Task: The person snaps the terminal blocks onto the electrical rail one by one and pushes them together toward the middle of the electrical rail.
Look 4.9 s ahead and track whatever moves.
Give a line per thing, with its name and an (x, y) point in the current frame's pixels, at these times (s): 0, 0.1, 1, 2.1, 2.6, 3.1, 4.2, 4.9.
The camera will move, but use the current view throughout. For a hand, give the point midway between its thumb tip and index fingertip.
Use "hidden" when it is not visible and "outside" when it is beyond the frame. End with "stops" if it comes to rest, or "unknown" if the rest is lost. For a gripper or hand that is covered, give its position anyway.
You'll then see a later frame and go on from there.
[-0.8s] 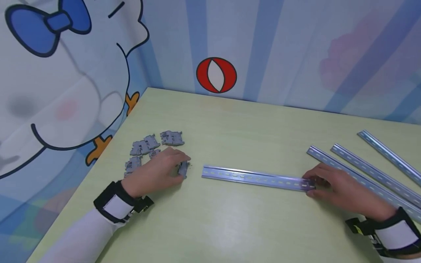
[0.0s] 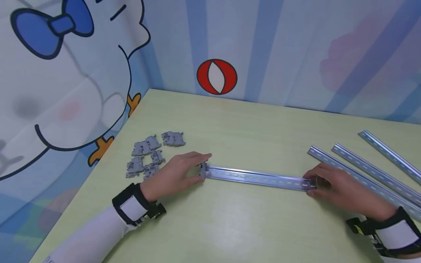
gray terminal block: (203, 171) (204, 171) (207, 168) (214, 167) (225, 168) (233, 165) (266, 173) (265, 175)
left hand: (208, 166) (209, 165) (213, 166) (218, 164) (227, 165) (234, 163) (266, 173) (256, 166)
right hand: (297, 182) (298, 182) (298, 182) (302, 183) (302, 183) (305, 183) (299, 185) (282, 193)

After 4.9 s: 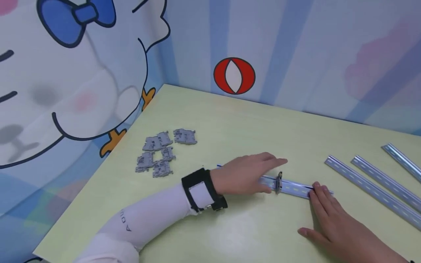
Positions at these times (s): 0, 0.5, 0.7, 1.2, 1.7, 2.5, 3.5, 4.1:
gray terminal block: (168, 154) (168, 154) (168, 154) (169, 152) (176, 154) (181, 155) (218, 171) (224, 164)
left hand: (270, 173) (187, 148) (177, 150) (177, 153) (185, 155) (189, 157) (222, 170) (226, 166)

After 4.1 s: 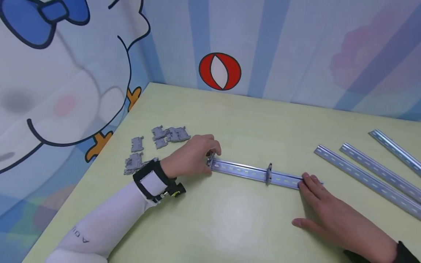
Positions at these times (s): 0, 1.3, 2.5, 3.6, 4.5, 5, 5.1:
gray terminal block: (211, 161) (210, 163) (224, 165) (254, 171) (267, 173) stops
left hand: (216, 162) (212, 161) (225, 164) (252, 171) (264, 174) (266, 172) (266, 170)

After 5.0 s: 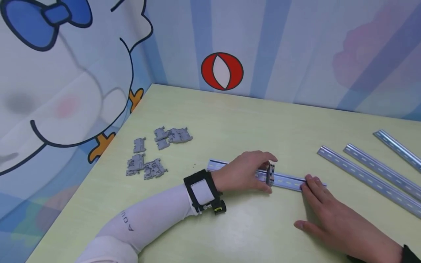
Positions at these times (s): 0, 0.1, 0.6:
left hand: (268, 173) (268, 171) (241, 143)

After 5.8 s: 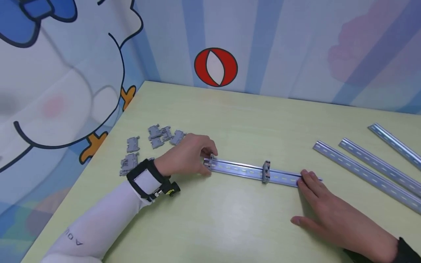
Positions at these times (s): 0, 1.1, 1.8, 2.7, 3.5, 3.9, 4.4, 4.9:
gray terminal block: (211, 162) (217, 163) (229, 166) (260, 171) (261, 174) (261, 174) (261, 176) (262, 179)
left hand: (213, 163) (220, 163) (231, 165) (259, 168) (246, 166) (212, 165) (209, 170) (208, 163)

